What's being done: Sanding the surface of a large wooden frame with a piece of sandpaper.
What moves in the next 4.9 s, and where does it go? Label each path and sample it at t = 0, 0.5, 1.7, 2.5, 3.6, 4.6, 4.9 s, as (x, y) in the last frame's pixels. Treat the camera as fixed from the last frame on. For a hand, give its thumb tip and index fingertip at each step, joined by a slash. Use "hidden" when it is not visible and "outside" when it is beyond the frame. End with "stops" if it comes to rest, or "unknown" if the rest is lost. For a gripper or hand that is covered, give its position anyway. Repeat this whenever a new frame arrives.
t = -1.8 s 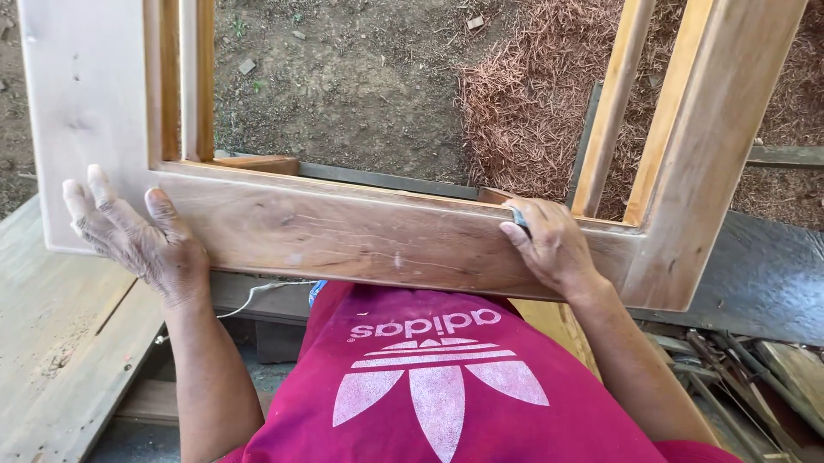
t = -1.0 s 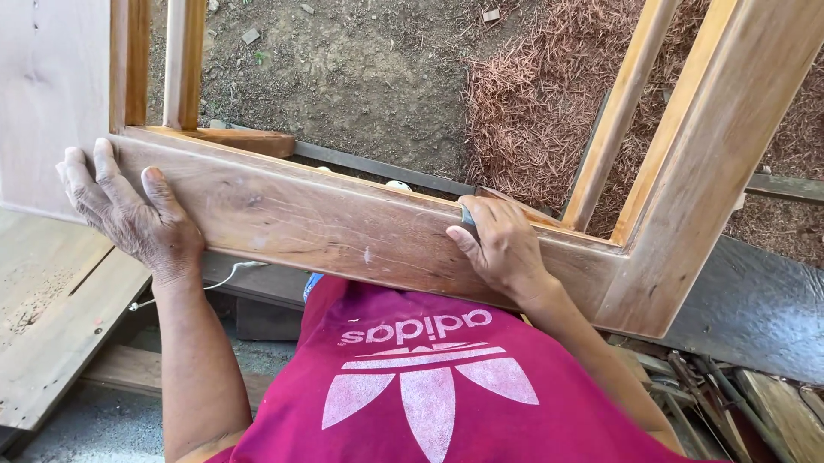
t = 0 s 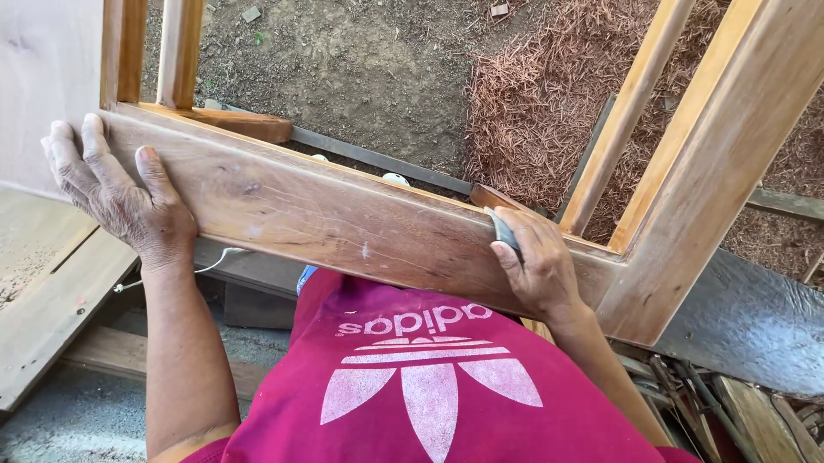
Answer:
small blue-grey sandpaper piece: (505, 231) (564, 235) (263, 169) (201, 142) (329, 173) (456, 213) (604, 244)
left hand: (147, 148)/(94, 119) (155, 151)/(97, 127) (91, 160)/(34, 137) (107, 159)/(54, 127) (118, 156)/(51, 121) (96, 147)/(45, 119) (130, 144)/(78, 116)
right hand: (496, 245)/(504, 213) (560, 239)/(564, 223) (254, 180)/(258, 150) (176, 147)/(220, 139) (306, 177)/(335, 158) (445, 219)/(458, 200) (595, 245)/(595, 236)

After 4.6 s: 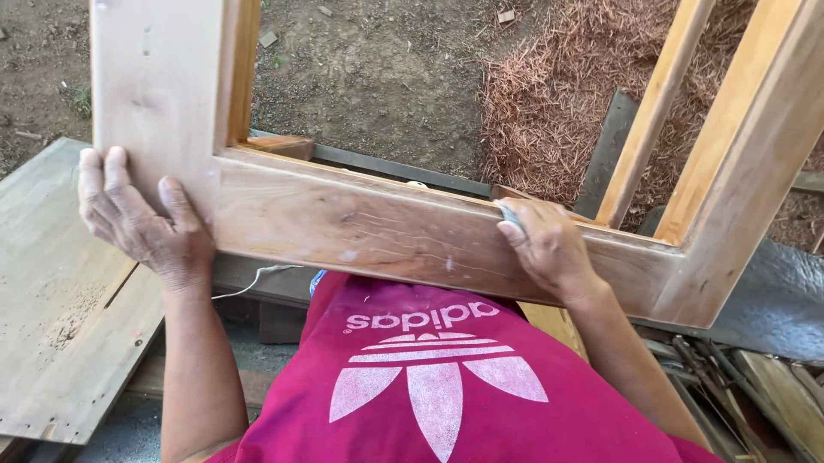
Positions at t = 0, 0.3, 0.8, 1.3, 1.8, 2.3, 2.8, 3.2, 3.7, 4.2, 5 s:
small blue-grey sandpaper piece: (510, 216) (646, 235) (611, 205) (789, 79) (718, 171) (715, 180) (716, 176) (724, 164) (710, 185) (734, 153) (736, 174)
left hand: (168, 175)/(114, 150) (200, 170)/(146, 145) (319, 162)/(266, 136) (316, 165)/(269, 141) (314, 171)/(267, 141) (320, 164)/(273, 137) (321, 166)/(269, 137) (317, 169)/(272, 138) (314, 164)/(270, 130) (311, 162)/(272, 131) (302, 168)/(265, 138)
right hand: (502, 223)/(508, 204) (639, 237)/(633, 229) (607, 208)/(606, 186) (776, 96)/(747, 87) (716, 217)/(689, 198) (700, 208)/(711, 192) (704, 205)/(710, 173) (710, 196)/(715, 167) (708, 216)/(701, 196) (727, 181)/(717, 170) (729, 206)/(704, 185)

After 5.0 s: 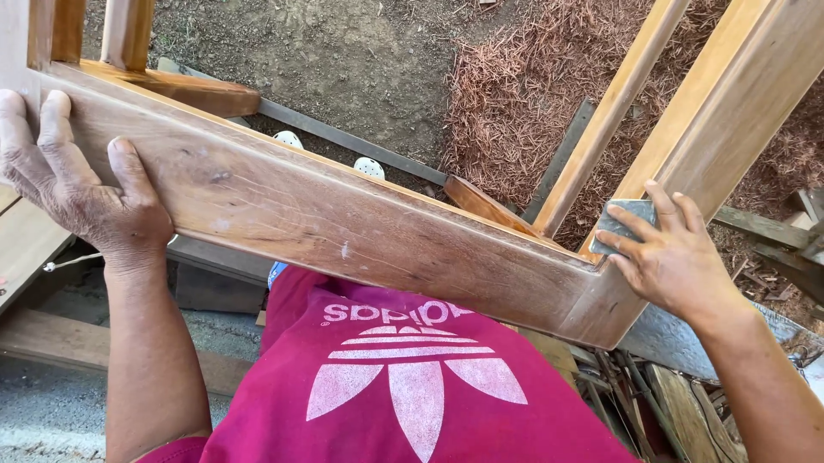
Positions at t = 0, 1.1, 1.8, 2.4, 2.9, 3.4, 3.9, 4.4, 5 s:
small blue-grey sandpaper piece: (626, 225) (651, 188) (674, 158) (627, 273) (356, 250) (559, 329) (249, 261) (222, 258) (507, 299)
left hand: (120, 147)/(63, 105) (130, 158)/(72, 113) (130, 163)/(72, 118) (110, 155)/(39, 107) outside outside outside outside outside
right hand: (612, 256)/(598, 229) (612, 232)/(619, 197) (643, 194)/(647, 180) (595, 281)/(629, 257) (308, 304)/(362, 246) (522, 314)/(572, 319) (198, 302)/(236, 249) (163, 299)/(201, 233) (456, 273)/(519, 267)

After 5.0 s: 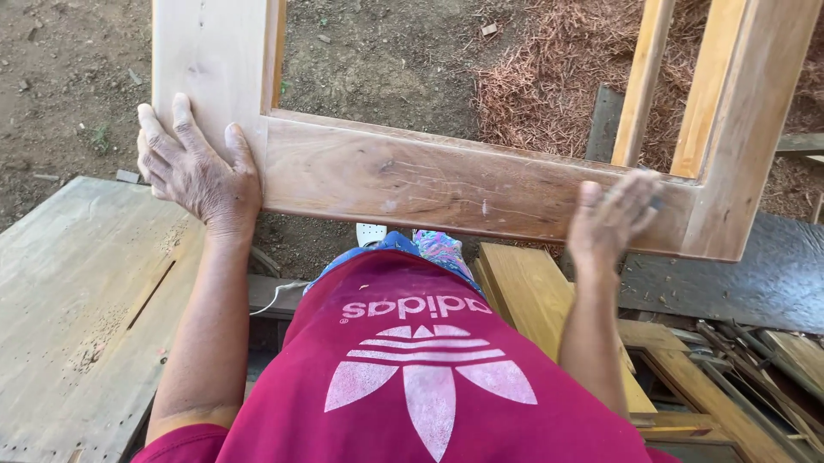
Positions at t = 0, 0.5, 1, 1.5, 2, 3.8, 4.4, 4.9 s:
small blue-grey sandpaper piece: (640, 195) (595, 195) (634, 185) (398, 188) (231, 151) (391, 208) (222, 189) (209, 126)
left hand: (233, 135)/(178, 100) (231, 131)/(176, 93) (251, 125)/(194, 97) (345, 167)/(300, 130) (335, 158)/(257, 120) (463, 242)/(407, 189) (326, 188)/(247, 162) (307, 149)/(235, 106)
right hand: (587, 185)/(639, 169) (551, 212)/(597, 177) (587, 187)/(631, 167) (475, 181)/(486, 113) (663, 165)/(683, 132) (519, 84)/(541, 106) (529, 101)/(548, 113) (528, 123)/(542, 132)

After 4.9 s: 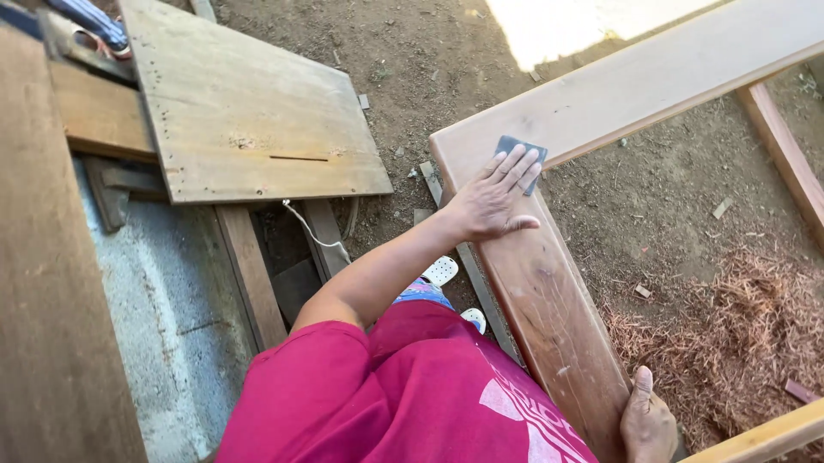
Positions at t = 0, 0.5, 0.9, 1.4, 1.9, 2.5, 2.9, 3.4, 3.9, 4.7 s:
small blue-grey sandpaper piece: (520, 162) (527, 160) (639, 114) (650, 111) (481, 161) (579, 82) (475, 151) (552, 100) (518, 143) (626, 104)
left hand: (534, 228)/(531, 165) (523, 230)/(536, 169) (624, 183)/(647, 125) (631, 178)/(651, 122) (468, 222)/(482, 182) (583, 130)/(588, 114) (465, 184)/(485, 168) (547, 132)/(563, 116) (511, 216)/(530, 159) (616, 175)/(633, 118)
right hand: (646, 372)/(636, 385) (643, 383)/(624, 394) (640, 398)/(620, 404) (639, 399)/(622, 404) (648, 413)/(627, 416) (642, 410)/(623, 415) (645, 413)/(626, 417) (643, 408)/(624, 413) (631, 407)/(615, 412) (628, 402)/(614, 406)

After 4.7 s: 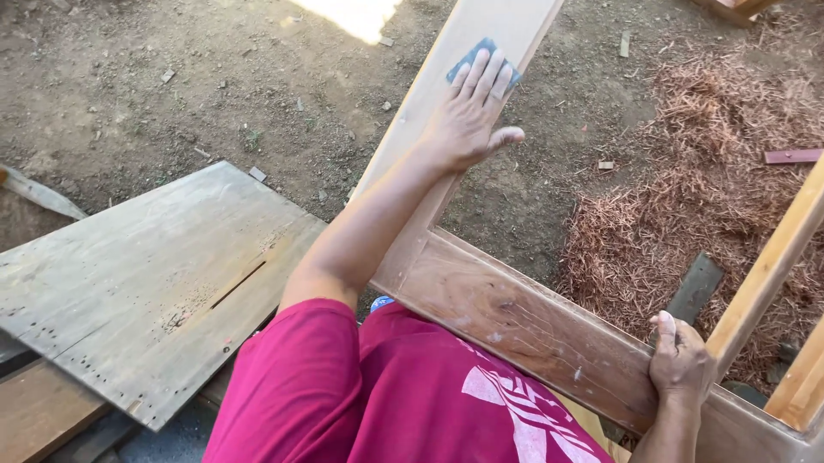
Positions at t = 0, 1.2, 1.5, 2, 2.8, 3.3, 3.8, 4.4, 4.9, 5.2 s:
small blue-grey sandpaper piece: (484, 69) (368, 234) (467, 284) (470, 251) (589, 324) (507, 297) (430, 265) (439, 239) (459, 252) (562, 286)
left hand: (521, 136)/(501, 68) (436, 289)/(398, 232) (509, 342)/(476, 275) (534, 303)/(491, 244) (611, 392)/(605, 317) (545, 355)/(522, 297) (482, 312)/(437, 258) (477, 306)/(455, 234) (395, 196)/(373, 158) (402, 179)/(373, 138)
right hand: (667, 315)/(657, 322) (683, 310)/(668, 322) (678, 305)/(663, 314) (722, 387)/(743, 371) (726, 414)/(765, 398) (722, 405)/(760, 391) (716, 388)/(739, 364) (571, 344)/(599, 310) (419, 291)/(441, 240) (510, 303)/(552, 267)

